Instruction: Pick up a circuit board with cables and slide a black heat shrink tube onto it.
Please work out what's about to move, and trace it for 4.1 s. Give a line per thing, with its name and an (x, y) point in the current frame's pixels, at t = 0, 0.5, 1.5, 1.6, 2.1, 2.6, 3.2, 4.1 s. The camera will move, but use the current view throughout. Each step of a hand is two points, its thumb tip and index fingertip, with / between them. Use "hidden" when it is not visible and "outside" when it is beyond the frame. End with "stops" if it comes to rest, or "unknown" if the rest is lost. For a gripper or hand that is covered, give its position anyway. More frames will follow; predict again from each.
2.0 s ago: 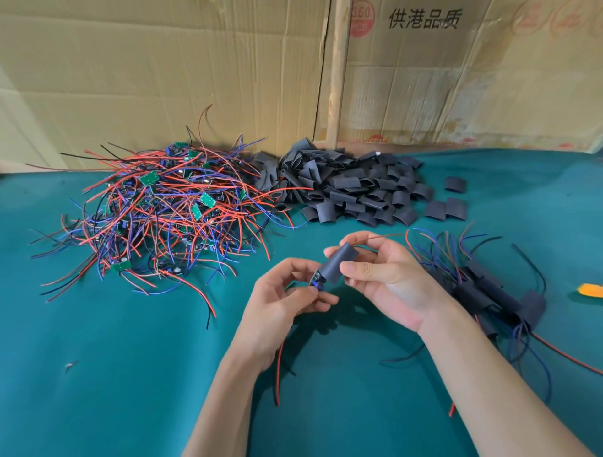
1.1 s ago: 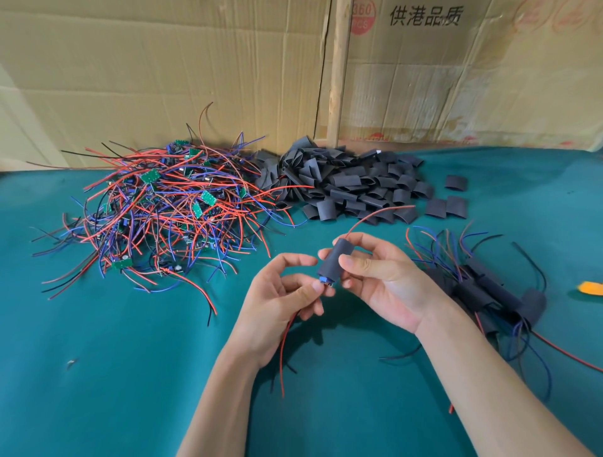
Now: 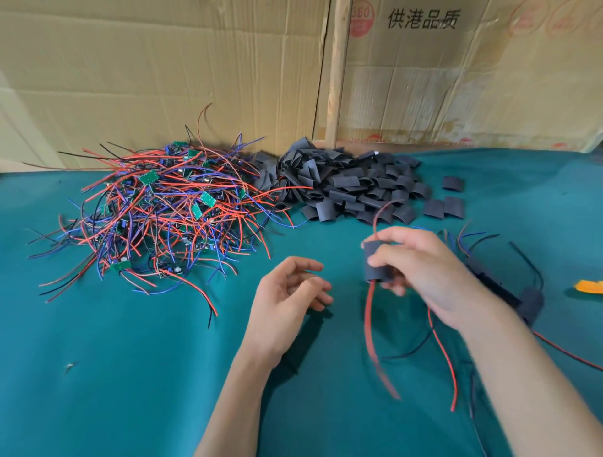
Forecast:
circuit board with cables: (377, 266) (428, 301) hidden hidden hidden hidden hidden hidden
black heat shrink tube: (377, 261) (427, 294) hidden hidden hidden hidden hidden hidden
circuit board with cables: (206, 199) (206, 199) (243, 202) (269, 224) (269, 268) (269, 274) (294, 284) (297, 284)
black heat shrink tube: (326, 210) (326, 210) (326, 210) (326, 210) (326, 210) (324, 207) (364, 237) (380, 232)
left hand: (315, 284)/(322, 273) (269, 277)/(276, 274) (263, 265)/(262, 252) (270, 258)/(262, 245) (277, 261)/(283, 260) (266, 278)/(282, 278) (295, 282)/(304, 284) (296, 285)/(309, 288)
right hand: (367, 263)/(363, 251) (385, 261)/(385, 243) (248, 206)/(257, 209) (272, 231)/(279, 232) (309, 242)/(302, 247) (322, 213)/(341, 207) (362, 236)/(364, 231) (376, 229)/(379, 225)

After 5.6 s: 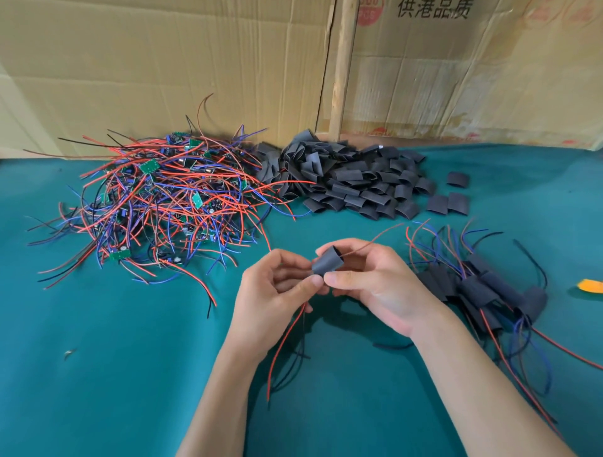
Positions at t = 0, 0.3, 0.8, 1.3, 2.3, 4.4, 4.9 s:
circuit board with cables: (316, 276) (323, 275) (326, 276) (328, 262) (330, 266) hidden hidden
black heat shrink tube: (327, 262) (336, 262) (335, 267) (339, 253) (334, 261) hidden hidden
circuit board with cables: (197, 201) (197, 201) (197, 201) (197, 201) (197, 201) (205, 199) (300, 256)
left hand: (319, 278)/(307, 270) (323, 279)/(318, 265) (321, 278)/(310, 262) (317, 280)/(307, 255) (321, 283)/(313, 258) (276, 269)/(276, 265) (288, 244)/(300, 270)
right hand: (325, 278)/(319, 252) (335, 279)/(325, 257) (331, 251)/(319, 255) (330, 248)/(313, 251) (335, 251)/(320, 248) (205, 203)/(219, 206) (292, 259)/(305, 253)

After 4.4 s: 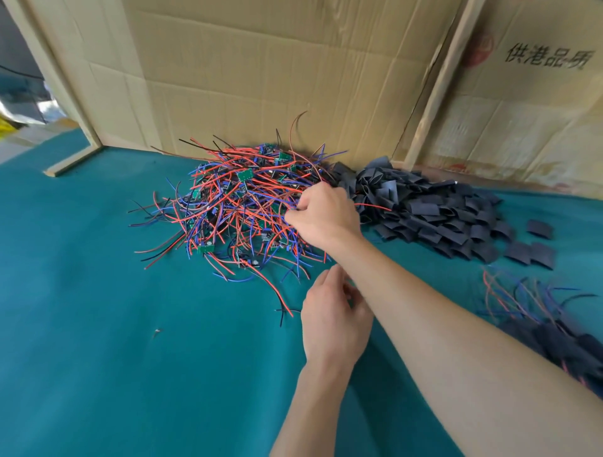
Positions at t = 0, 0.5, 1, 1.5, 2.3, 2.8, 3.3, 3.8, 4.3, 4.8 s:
circuit board with cables: (292, 211) (391, 285) (362, 284) (369, 288) (398, 314) (404, 318) (406, 322) (406, 323) (409, 327) (412, 321)
black heat shrink tube: hidden hidden hidden (457, 212) (455, 285) (492, 269) (484, 271) (485, 271) (479, 274) (439, 289)
left hand: (353, 290)/(356, 287) (380, 270)/(388, 298) (351, 279)/(368, 285) (361, 278)/(379, 286) (379, 285)/(394, 279) (379, 284)/(397, 283) (385, 290)/(402, 288) (385, 294)/(405, 294) (389, 297)/(408, 298) (406, 301)/(416, 292)
right hand: (291, 215)/(303, 219) (378, 285)/(390, 281) (425, 222)/(423, 209) (460, 216)/(462, 222) (439, 287)/(448, 277) (497, 269)/(517, 280) (482, 271)/(489, 275) (488, 271)/(491, 271) (486, 274)/(483, 270) (434, 297)/(437, 275)

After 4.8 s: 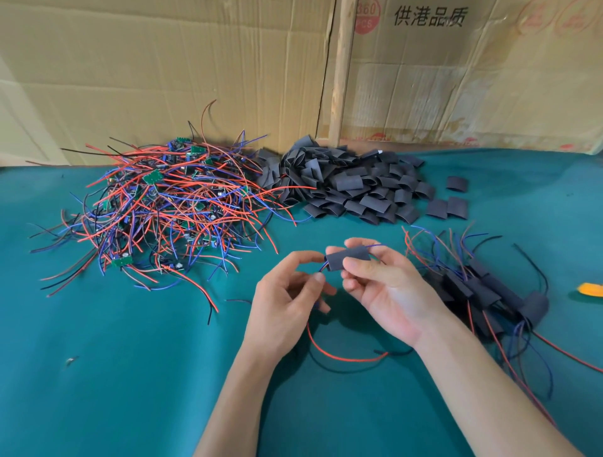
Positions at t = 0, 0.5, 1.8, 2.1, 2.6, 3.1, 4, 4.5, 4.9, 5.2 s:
circuit board with cables: (311, 294) (313, 279) (325, 271) (323, 268) (318, 270) (327, 274) (423, 290) stops
black heat shrink tube: (348, 257) (356, 250) (348, 254) (346, 256) (335, 260) (331, 268) (422, 286) stops
circuit board with cables: hidden hidden hidden hidden hidden hidden hidden (221, 235) (216, 241) (243, 229)
left hand: (322, 275)/(328, 264) (324, 286)/(311, 271) (318, 268)/(316, 272) (316, 266)/(317, 267) (312, 267)/(311, 265) (316, 287)/(311, 280) (253, 284)/(247, 287) stops
right hand: (341, 266)/(347, 244) (355, 257)/(362, 239) (351, 254)/(350, 240) (348, 256)/(352, 244) (337, 263)/(347, 251) (327, 263)/(325, 256) (423, 278)/(447, 261) (219, 254)/(217, 238) (209, 247)/(212, 229) (240, 240)/(250, 235)

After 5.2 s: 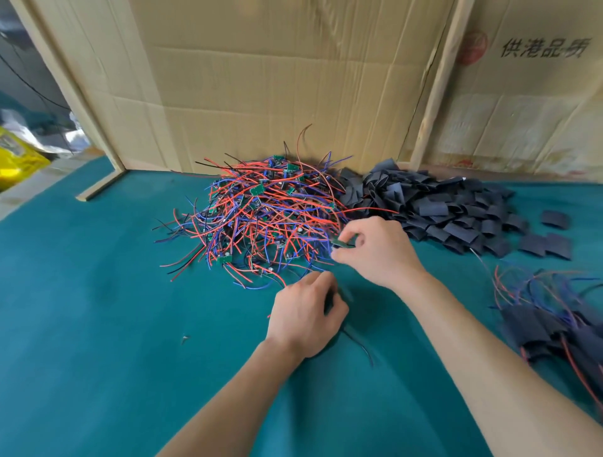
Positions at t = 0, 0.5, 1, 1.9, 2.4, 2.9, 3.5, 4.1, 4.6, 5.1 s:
circuit board with cables: (337, 245) (452, 218) (399, 256) (405, 272) (395, 275) (400, 279) (415, 286) (417, 288) (413, 285) (421, 272)
black heat shrink tube: hidden hidden hidden (425, 253) (402, 262) (417, 254) (488, 216) (478, 219) (435, 242) (427, 237)
left hand: (339, 298)/(333, 297) (393, 265)/(401, 259) (394, 253)/(411, 260) (396, 255)/(408, 254) (384, 249)/(388, 234) (388, 250)/(399, 240) (407, 257)/(426, 247) (411, 259)/(433, 253) (418, 267)/(442, 257) (419, 262)/(420, 260)
right hand: (333, 255)/(343, 251) (457, 212)/(435, 227) (425, 245)/(425, 244) (418, 250)/(431, 240) (406, 262)/(416, 261) (419, 267)/(425, 251) (486, 220)/(496, 209) (477, 223)/(484, 211) (443, 244)/(445, 216) (432, 240)/(424, 220)

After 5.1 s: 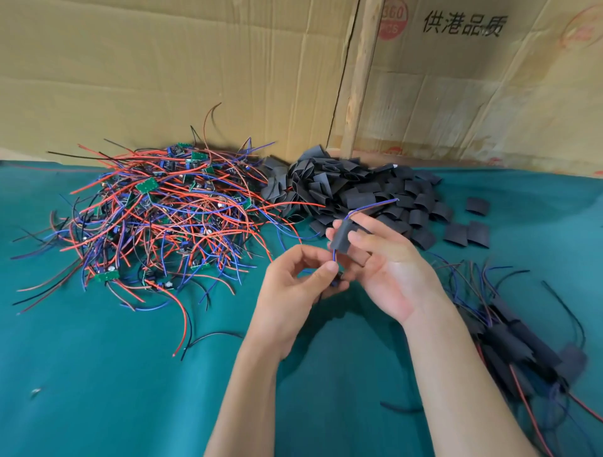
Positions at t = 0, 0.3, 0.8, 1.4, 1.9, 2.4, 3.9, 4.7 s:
circuit board with cables: (335, 278) (327, 269) (329, 256) (325, 253) (326, 251) (355, 267) (411, 342) hidden
black heat shrink tube: (343, 236) (337, 242) (345, 243) (333, 245) (330, 247) (357, 263) (409, 336) hidden
circuit board with cables: hidden hidden hidden hidden hidden hidden (182, 218) (240, 246)
left hand: (334, 266)/(334, 264) (323, 255)/(314, 254) (325, 264)/(323, 253) (320, 257)/(320, 252) (319, 257)/(320, 251) (347, 270)/(332, 274) (305, 269)/(315, 265) (240, 239)/(247, 236)
right hand: (345, 241)/(341, 216) (343, 245)/(332, 220) (348, 245)/(344, 217) (333, 252)/(333, 228) (331, 252)/(331, 229) (351, 249)/(346, 238) (257, 214)/(263, 215) (333, 318)/(338, 328)

